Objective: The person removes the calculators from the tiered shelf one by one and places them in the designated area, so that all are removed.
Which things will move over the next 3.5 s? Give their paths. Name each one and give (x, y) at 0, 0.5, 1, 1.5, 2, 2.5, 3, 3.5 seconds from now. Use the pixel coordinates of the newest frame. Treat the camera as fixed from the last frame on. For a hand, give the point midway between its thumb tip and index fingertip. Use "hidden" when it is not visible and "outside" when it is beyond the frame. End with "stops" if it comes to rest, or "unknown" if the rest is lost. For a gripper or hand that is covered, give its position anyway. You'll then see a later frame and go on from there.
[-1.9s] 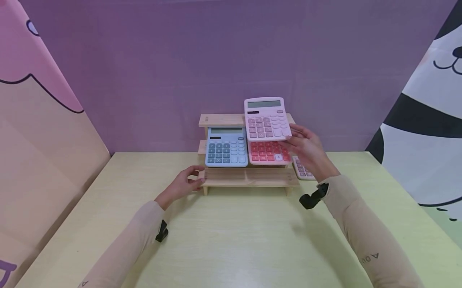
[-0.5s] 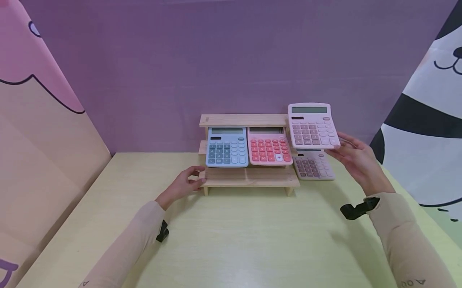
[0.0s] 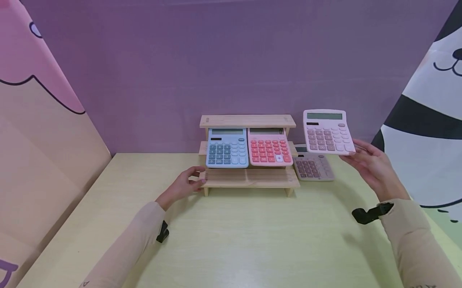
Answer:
pale pink calculator: (328, 132) (332, 141) (338, 151) (348, 158) (354, 161) (356, 163) stops
right hand: (354, 144) (358, 151) (363, 161) (373, 166) (377, 169) (380, 170) (378, 172) (379, 175)

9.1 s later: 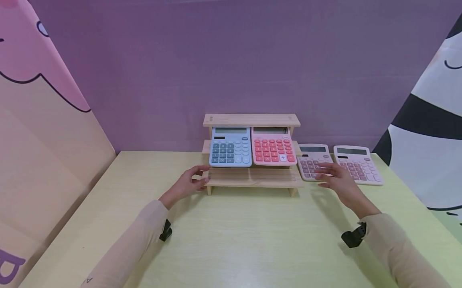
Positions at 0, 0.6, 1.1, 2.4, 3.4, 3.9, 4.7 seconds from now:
right hand: (323, 168) (307, 165) (301, 160) (299, 156) (302, 159) (304, 161) (308, 164)

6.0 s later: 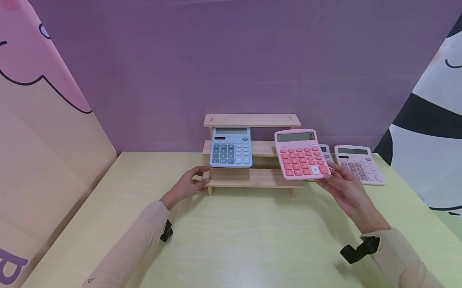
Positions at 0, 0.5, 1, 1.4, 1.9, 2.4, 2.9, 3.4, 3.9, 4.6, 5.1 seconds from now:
pink calculator with coral keys: (301, 154) (314, 157) (329, 161) (336, 166) (335, 176) (333, 183) (332, 189) stops
right hand: (331, 167) (344, 171) (360, 175) (369, 179) (367, 188) unknown

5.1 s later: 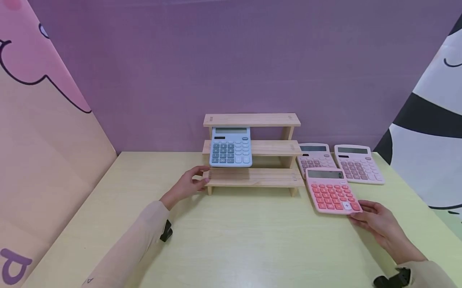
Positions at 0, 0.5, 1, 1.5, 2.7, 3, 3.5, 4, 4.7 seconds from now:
right hand: (355, 205) (358, 205) (359, 203) (359, 197) (315, 187) (307, 183) (289, 179) (275, 173) (262, 165)

